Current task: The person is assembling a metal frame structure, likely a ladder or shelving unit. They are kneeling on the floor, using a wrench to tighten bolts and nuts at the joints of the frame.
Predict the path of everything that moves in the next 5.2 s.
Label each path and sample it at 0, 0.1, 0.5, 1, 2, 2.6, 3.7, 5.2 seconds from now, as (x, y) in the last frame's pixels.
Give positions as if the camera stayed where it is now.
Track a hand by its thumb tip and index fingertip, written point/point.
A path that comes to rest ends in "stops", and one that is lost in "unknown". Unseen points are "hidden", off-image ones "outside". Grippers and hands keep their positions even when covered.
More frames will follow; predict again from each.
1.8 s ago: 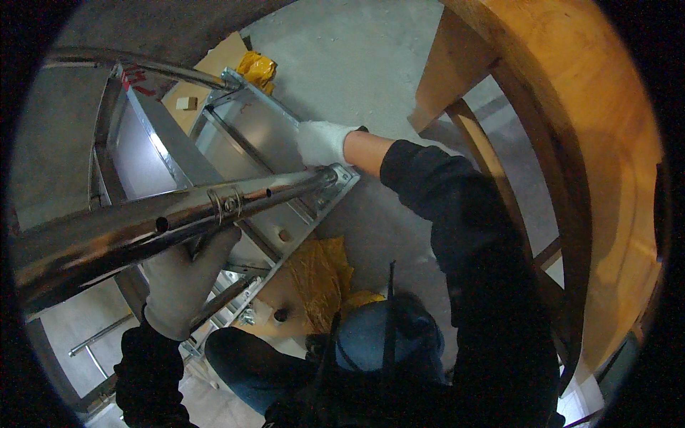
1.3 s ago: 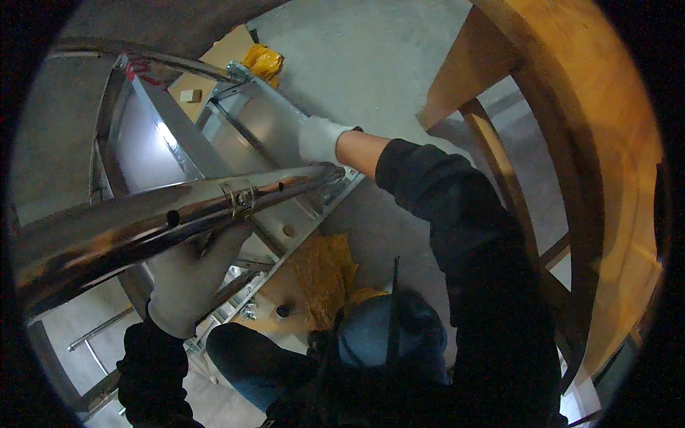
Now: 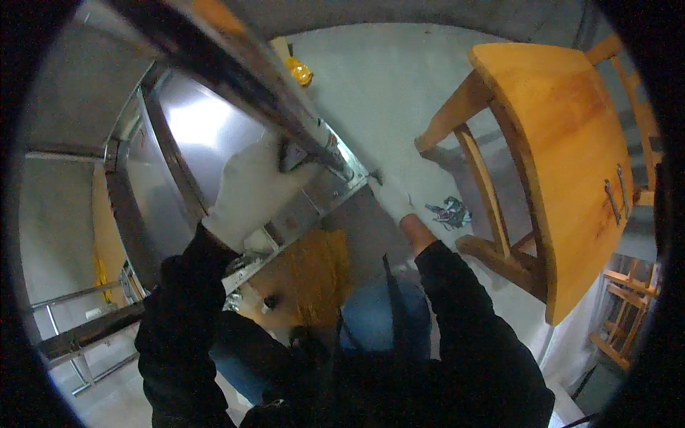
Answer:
stainless steel shelf tray: (177, 166) (181, 168) (181, 173) (179, 179) stops
left hand: (317, 166)/(294, 139) (322, 164)/(297, 133) (327, 162)/(298, 132) (335, 160)/(298, 142) stops
right hand: (370, 177)/(374, 176) (364, 189)/(370, 187) (347, 194)/(354, 192) (343, 193)/(350, 190) (348, 190)/(351, 186) (348, 191)/(348, 190) (339, 194)/(339, 194) (349, 193)/(350, 188)

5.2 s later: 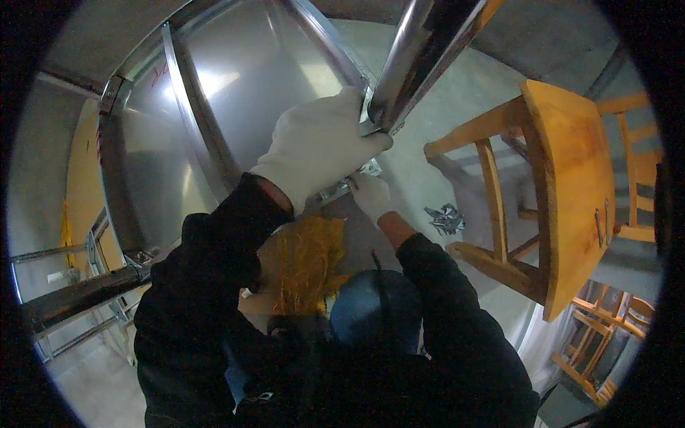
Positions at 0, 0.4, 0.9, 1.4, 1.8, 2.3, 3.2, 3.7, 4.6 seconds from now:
stainless steel shelf tray: (199, 131) (200, 131) (201, 133) (201, 134) (201, 137) (208, 131) (204, 131) (192, 138) (206, 105)
right hand: (351, 183)/(352, 178) (348, 182)/(347, 177) (342, 184)/(343, 181) (343, 184)/(344, 183) (341, 180)/(342, 179) (329, 179)/(329, 180) (348, 182)/(344, 177) (350, 184)/(346, 180) (357, 185)/(362, 182)

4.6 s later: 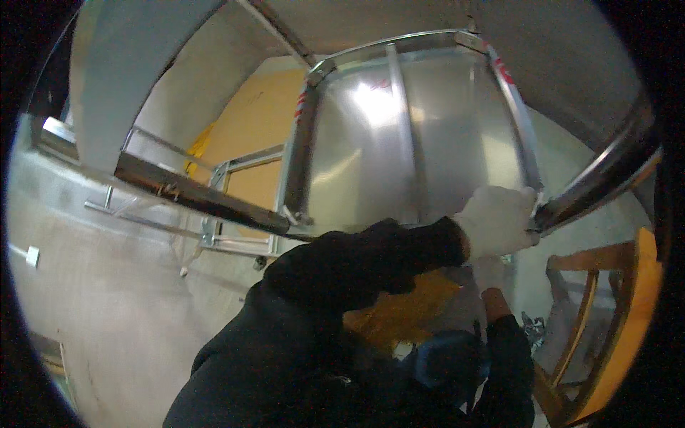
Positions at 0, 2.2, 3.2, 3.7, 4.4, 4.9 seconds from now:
stainless steel shelf tray: (410, 139) (430, 155) (445, 150) (446, 150) (440, 160) (437, 157)
left hand: (530, 240)/(515, 208) (510, 232)/(497, 200) (506, 229)/(501, 205) (508, 230)/(505, 203) (513, 231)/(511, 197) (514, 231)/(510, 196)
right hand: (478, 263)/(483, 263) (517, 261)/(518, 250) (528, 237)/(536, 234) (528, 236)/(536, 229) (526, 239)/(534, 233) (528, 235)/(530, 232)

